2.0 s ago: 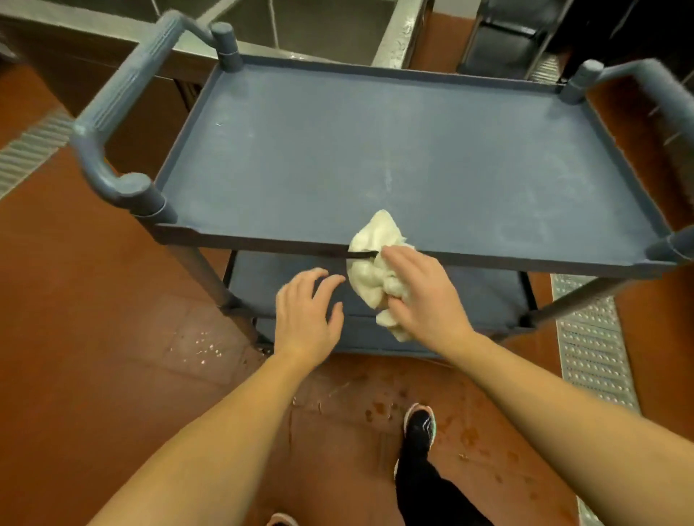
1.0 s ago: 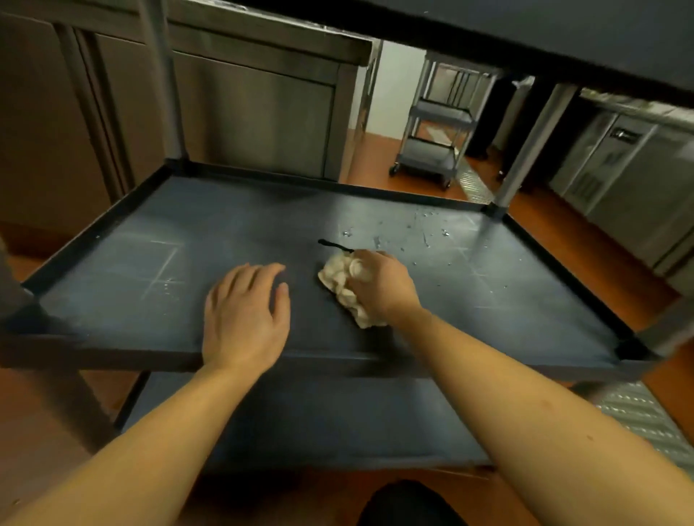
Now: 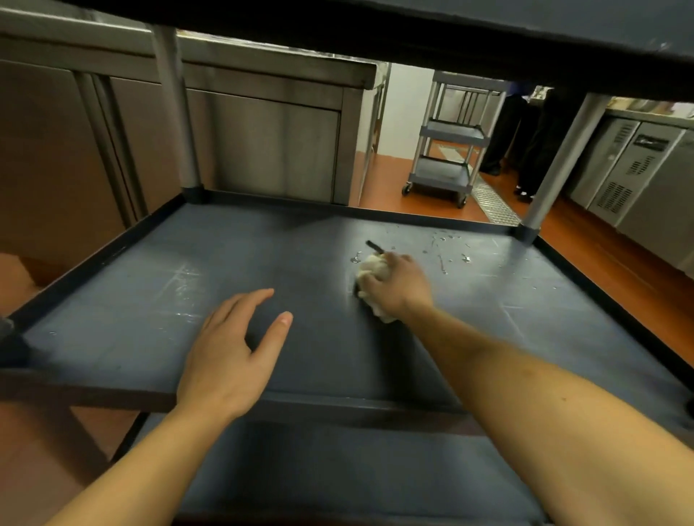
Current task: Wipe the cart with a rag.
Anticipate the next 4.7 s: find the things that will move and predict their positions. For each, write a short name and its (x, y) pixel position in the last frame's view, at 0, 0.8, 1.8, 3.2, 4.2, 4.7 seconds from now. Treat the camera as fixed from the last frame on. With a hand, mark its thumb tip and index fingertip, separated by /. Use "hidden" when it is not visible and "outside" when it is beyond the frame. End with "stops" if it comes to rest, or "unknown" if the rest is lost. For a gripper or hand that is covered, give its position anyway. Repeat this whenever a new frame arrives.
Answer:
white rag with black loop: (374, 282) (265, 278) (519, 262) (462, 236) (445, 288) (208, 313)
left hand: (285, 314)/(274, 289) (238, 283)/(209, 261) (412, 266)/(389, 242) (439, 246)/(417, 230) (408, 294)/(384, 268) (187, 321)/(180, 290)
right hand: (365, 271)/(377, 265) (271, 276)/(272, 262) (517, 258)/(532, 250) (463, 235)/(468, 226) (444, 288)/(450, 274) (197, 321)/(209, 291)

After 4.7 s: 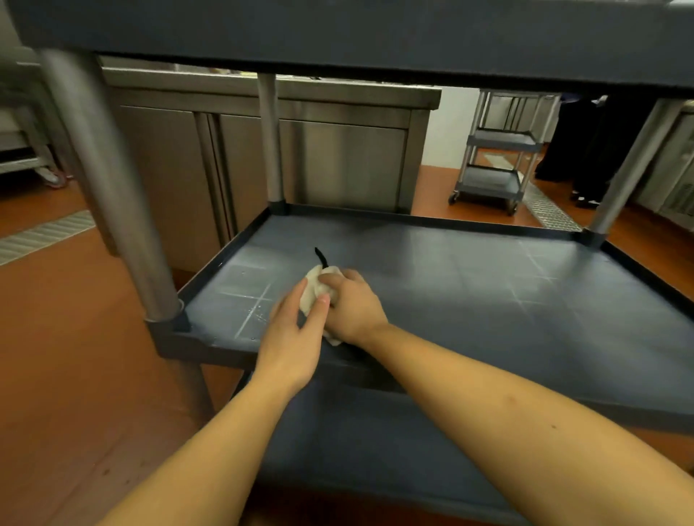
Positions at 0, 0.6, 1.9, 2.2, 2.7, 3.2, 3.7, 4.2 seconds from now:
white rag with black loop: (319, 293) (277, 280) (493, 237) (565, 251) (384, 225) (223, 249) (406, 271) (351, 279)
left hand: (320, 292)/(305, 273) (297, 293)/(281, 265) (418, 240)/(397, 227) (424, 244)/(404, 231) (369, 243)/(353, 229) (254, 258)/(240, 241) (319, 282)/(313, 261) (305, 289)/(304, 274)
right hand: (313, 298)/(317, 277) (276, 293)/(276, 282) (493, 231)/(504, 228) (555, 242)/(570, 245) (375, 232)/(384, 220) (218, 266)/(217, 240) (399, 280)/(406, 261) (340, 288)/(351, 262)

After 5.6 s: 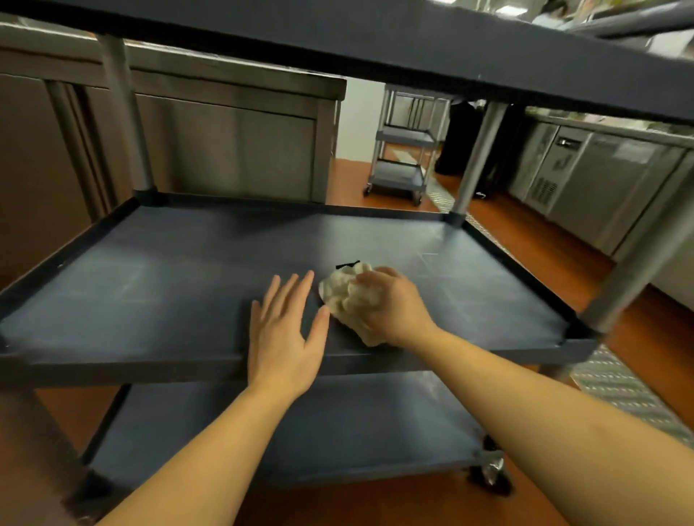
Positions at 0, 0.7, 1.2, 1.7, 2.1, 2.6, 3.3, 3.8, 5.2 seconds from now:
white rag with black loop: (349, 297) (477, 271) (349, 259) (358, 294) (360, 301) (351, 406) (345, 410) (325, 425) (200, 423)
left hand: (323, 305)/(307, 268) (354, 286)/(332, 256) (325, 265)/(307, 251) (335, 291)/(315, 264) (318, 287)/(307, 265) (303, 417)/(306, 407) (314, 398)/(306, 395) (301, 431)/(299, 414) (167, 453)/(166, 434)
right hand: (351, 301)/(353, 278) (483, 270)/(488, 267) (351, 260)/(356, 242) (353, 285)/(359, 251) (357, 295)/(349, 240) (362, 400)/(336, 342) (391, 369)/(389, 383) (322, 423)/(340, 397) (195, 438)/(192, 415)

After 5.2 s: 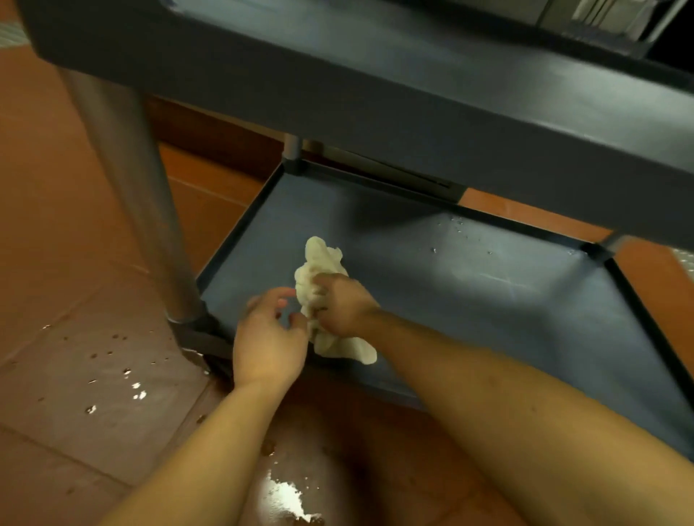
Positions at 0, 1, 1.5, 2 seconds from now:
white rag with black loop: (323, 293) (631, 384) (413, 297) (589, 347)
left hand: (293, 311)/(295, 288) (471, 344)/(479, 326) (397, 321)/(407, 304) (422, 323)/(429, 305)
right hand: (317, 307)/(314, 280) (620, 377)/(612, 362) (385, 316)/(391, 281) (572, 337)/(597, 332)

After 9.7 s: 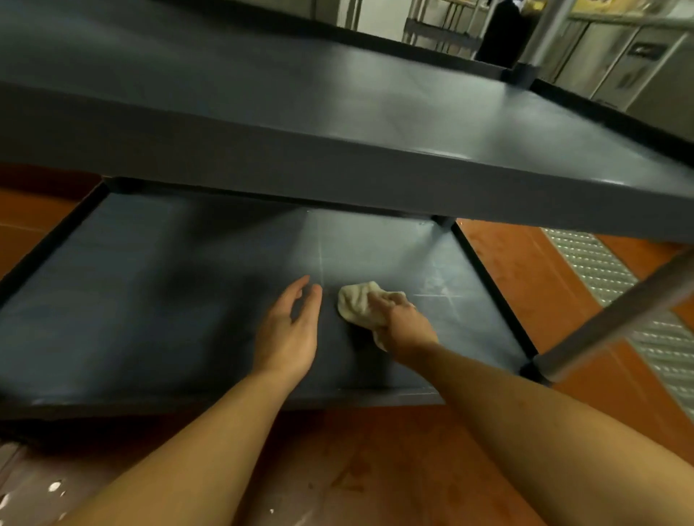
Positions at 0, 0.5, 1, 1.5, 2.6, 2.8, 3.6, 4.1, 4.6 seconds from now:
white rag with black loop: (367, 307) (473, 319) (315, 316) (134, 325) (127, 316) (214, 285) (320, 285) (386, 306) (458, 313)
left hand: (312, 285)/(308, 274) (359, 297)/(354, 284) (281, 289)/(281, 276) (145, 288)/(154, 274) (58, 290)/(68, 276) (120, 286)/(126, 270) (231, 291)/(229, 274) (250, 288)/(247, 270) (275, 291)/(273, 273)
right hand: (381, 328)/(368, 291) (486, 347)/(481, 308) (301, 341)/(292, 306) (142, 338)/(146, 314) (144, 346)/(123, 314) (233, 306)/(219, 272) (322, 282)/(314, 280) (386, 321)/(390, 290) (458, 332)/(463, 306)

